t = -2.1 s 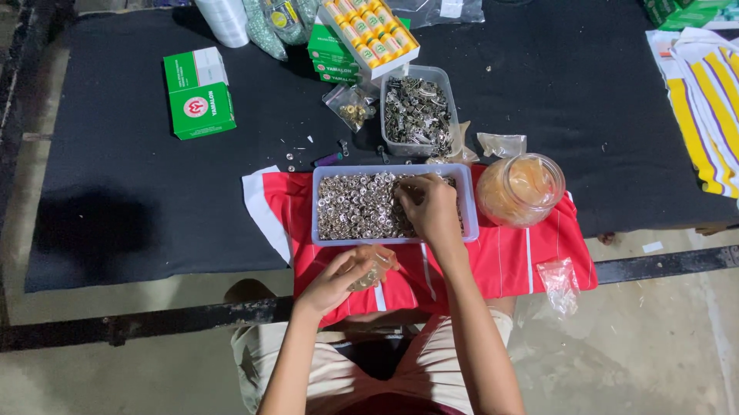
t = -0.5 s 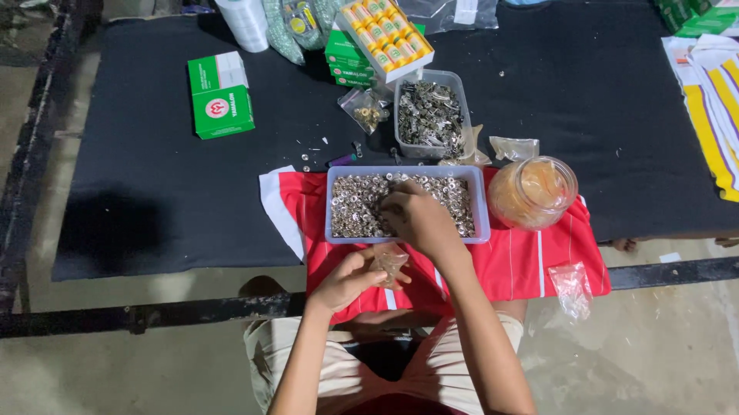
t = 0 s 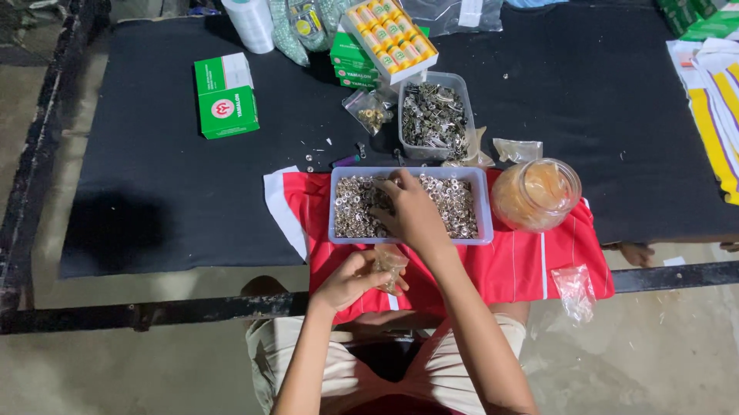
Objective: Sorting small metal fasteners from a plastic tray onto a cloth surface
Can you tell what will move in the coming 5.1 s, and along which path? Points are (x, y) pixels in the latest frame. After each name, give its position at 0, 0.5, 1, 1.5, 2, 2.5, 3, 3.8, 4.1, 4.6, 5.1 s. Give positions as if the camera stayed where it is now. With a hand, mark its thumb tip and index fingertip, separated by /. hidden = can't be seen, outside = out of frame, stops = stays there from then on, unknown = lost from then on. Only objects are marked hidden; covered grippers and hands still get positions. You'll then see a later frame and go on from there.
left hand: (390, 276)/(396, 261) (390, 270)/(396, 252) (393, 271)/(393, 257) (379, 258)/(384, 262) (387, 263)/(387, 263) (370, 263)/(379, 259) (376, 255)/(390, 241) (386, 263)/(387, 246) (394, 273)/(397, 252) (393, 274)/(398, 249) (396, 271)/(401, 246)
right hand: (376, 215)/(379, 192) (412, 200)/(407, 179) (404, 203)/(404, 188) (396, 206)/(392, 191) (387, 209)/(381, 189) (381, 217)/(373, 207) (413, 227)/(409, 217) (410, 245)/(412, 216) (407, 225)/(419, 200) (390, 216)/(389, 193) (378, 210)/(382, 197)

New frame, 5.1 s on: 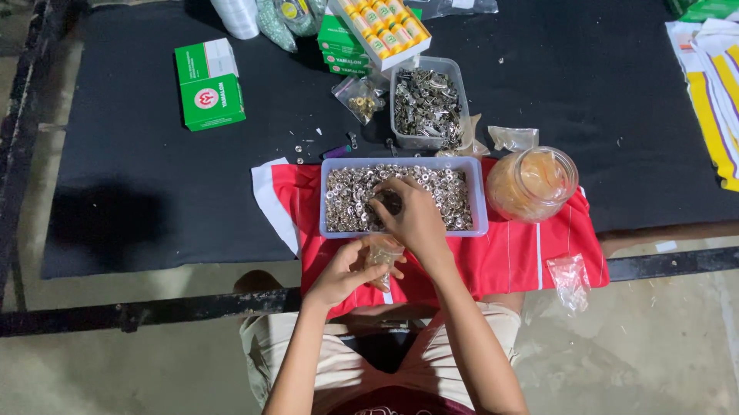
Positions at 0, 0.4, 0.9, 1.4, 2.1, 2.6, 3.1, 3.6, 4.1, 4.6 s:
left hand: (389, 268)/(395, 242) (388, 269)/(393, 241) (386, 269)/(392, 243) (388, 270)/(394, 247) (386, 266)/(392, 244) (388, 267)/(387, 251) (386, 265)/(387, 257) (385, 261)/(393, 245) (388, 263)/(393, 257) (390, 261)/(394, 259)
right hand: (370, 205)/(375, 192) (391, 185)/(390, 183) (405, 183)/(400, 172) (401, 190)/(404, 169) (392, 191)/(408, 185) (392, 235)/(392, 235) (425, 242)/(404, 214) (417, 215)/(417, 189) (368, 210)/(370, 187) (381, 189)/(381, 178)

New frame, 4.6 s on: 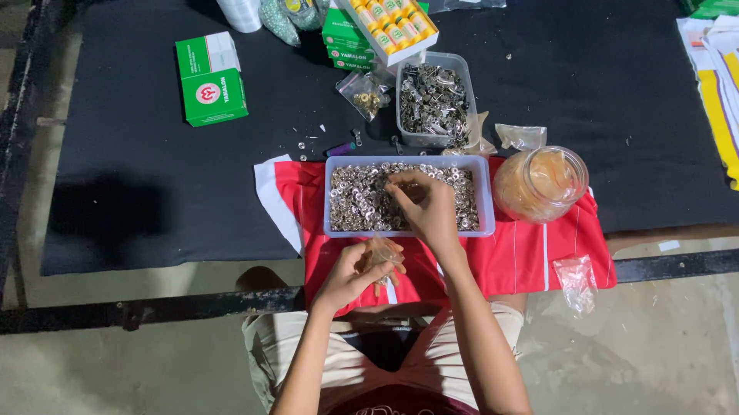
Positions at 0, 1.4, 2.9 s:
left hand: (397, 263)/(400, 260) (399, 259)/(397, 239) (391, 259)/(401, 252)
right hand: (388, 189)/(388, 177) (420, 202)/(430, 190) (397, 194)/(394, 187)

